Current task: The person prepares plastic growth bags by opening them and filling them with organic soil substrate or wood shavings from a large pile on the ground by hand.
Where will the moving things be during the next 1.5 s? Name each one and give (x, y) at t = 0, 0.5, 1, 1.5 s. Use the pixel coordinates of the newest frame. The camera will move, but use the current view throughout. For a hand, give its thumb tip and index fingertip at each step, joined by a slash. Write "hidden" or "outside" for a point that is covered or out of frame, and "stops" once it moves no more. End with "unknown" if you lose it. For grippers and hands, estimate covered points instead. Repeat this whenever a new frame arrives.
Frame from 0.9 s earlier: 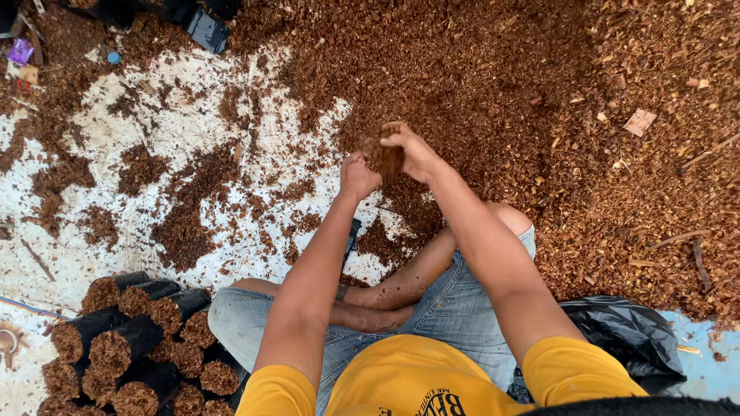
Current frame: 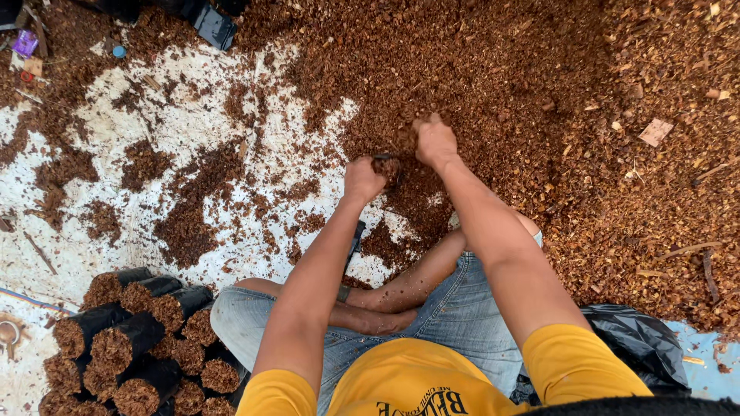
handful of brown soil substrate: (421, 129) (384, 153) hidden hidden
handful of brown soil substrate: hidden hidden (424, 143) (380, 151)
left hand: (378, 191)/(379, 168) (383, 180)/(384, 165) (385, 181)/(382, 162) (372, 165)/(367, 149)
right hand: (419, 156)/(409, 133) (390, 173)/(383, 165) (420, 164)/(422, 157) (391, 172)/(395, 150)

